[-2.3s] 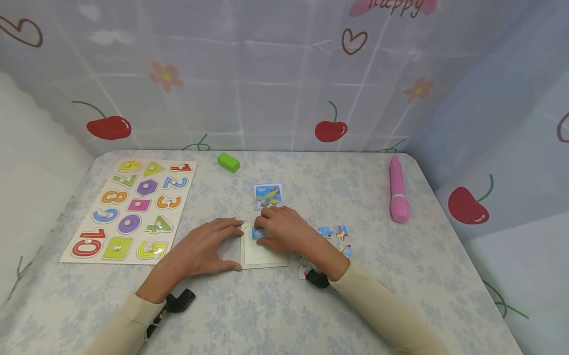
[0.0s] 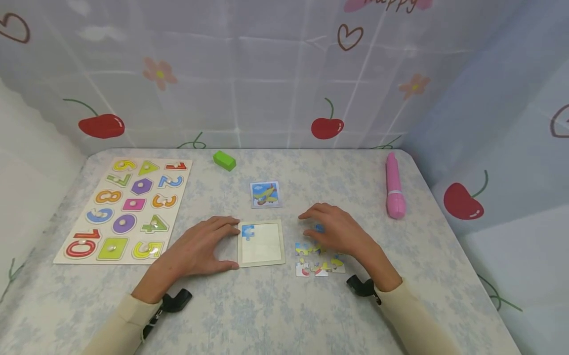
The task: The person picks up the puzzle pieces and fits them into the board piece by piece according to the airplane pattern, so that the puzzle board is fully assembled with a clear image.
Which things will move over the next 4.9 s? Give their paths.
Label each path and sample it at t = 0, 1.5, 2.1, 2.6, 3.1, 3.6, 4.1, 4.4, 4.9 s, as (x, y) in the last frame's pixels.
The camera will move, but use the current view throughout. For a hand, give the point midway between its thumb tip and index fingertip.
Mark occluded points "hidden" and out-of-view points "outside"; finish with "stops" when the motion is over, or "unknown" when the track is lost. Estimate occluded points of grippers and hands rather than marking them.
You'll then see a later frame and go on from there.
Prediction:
blue sky edge puzzle piece: (319, 229) (322, 230) (305, 226) (286, 225) (270, 225) (263, 229) stops
right hand: (305, 228) (322, 232) (308, 229) (288, 227) (273, 228) (266, 230) (263, 233) (262, 234) (267, 231)

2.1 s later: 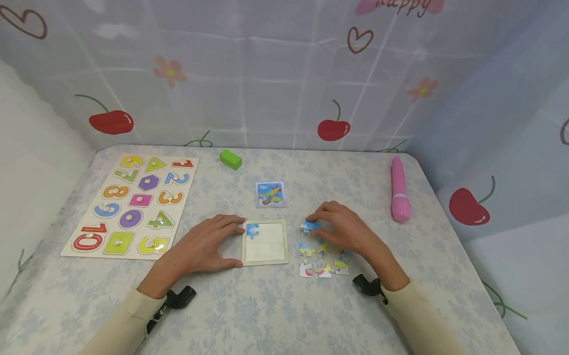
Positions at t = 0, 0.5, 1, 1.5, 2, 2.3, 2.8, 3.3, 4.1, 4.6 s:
blue sky edge puzzle piece: (309, 227) (291, 225) (275, 225) (268, 228) stops
right hand: (312, 229) (293, 228) (278, 227) (270, 230) (268, 232) (267, 233) (272, 230) (289, 226) (321, 223) (338, 225)

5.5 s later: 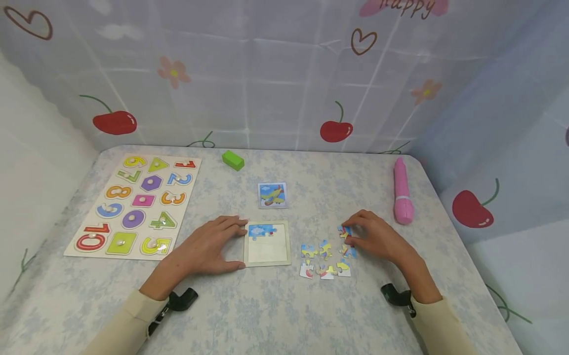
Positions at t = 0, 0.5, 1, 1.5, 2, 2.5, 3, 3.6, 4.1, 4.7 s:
airplane tail puzzle piece: (344, 232) (334, 226) (319, 221) (305, 219) (290, 221) (282, 227) stops
right hand: (348, 235) (337, 229) (322, 225) (307, 223) (292, 225) (284, 231) (281, 234) stops

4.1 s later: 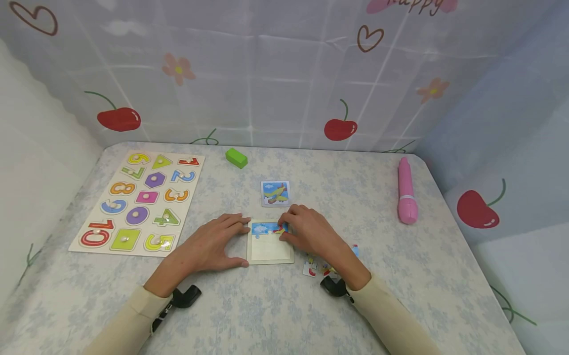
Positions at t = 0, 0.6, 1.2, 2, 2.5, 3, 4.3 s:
airplane nose puzzle piece: (311, 249) (311, 249) (311, 249) (311, 249) (312, 249) (311, 249) (283, 234)
right hand: (283, 233) (284, 233) (302, 227) (317, 241) (316, 251) (316, 251) (289, 236)

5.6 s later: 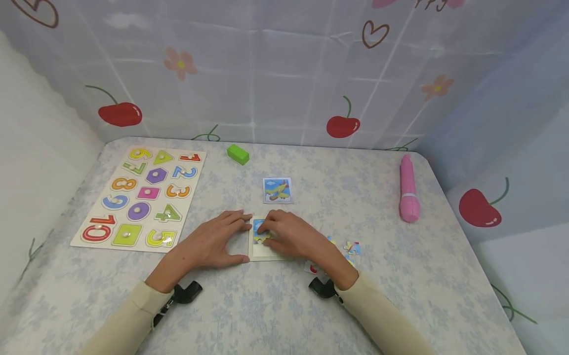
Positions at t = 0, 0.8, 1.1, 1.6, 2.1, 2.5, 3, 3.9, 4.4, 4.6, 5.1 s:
airplane body puzzle piece: (330, 240) (330, 240) (330, 240) (330, 240) (330, 240) (330, 240) (331, 244) (329, 245) (321, 238) (315, 238) (301, 237)
right hand: (264, 239) (263, 240) (265, 241) (285, 234) (309, 233) (324, 237) (331, 244) (330, 247) (322, 242) (316, 242) (302, 241)

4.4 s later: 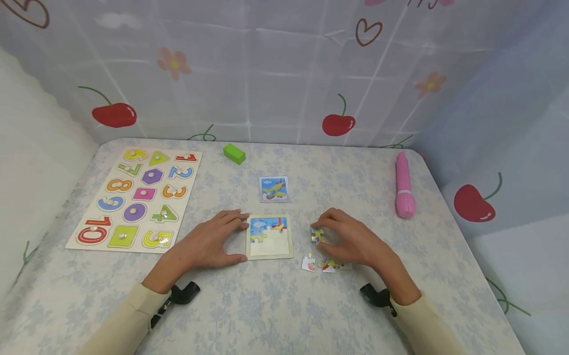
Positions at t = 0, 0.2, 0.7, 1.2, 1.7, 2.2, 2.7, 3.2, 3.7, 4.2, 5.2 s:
airplane body puzzle piece: (317, 236) (312, 235) (298, 235) (284, 233) (274, 233) (270, 235) stops
right hand: (319, 240) (313, 240) (299, 239) (284, 237) (274, 237) (270, 239) (270, 239) (273, 238) (288, 231) (313, 229) (346, 237)

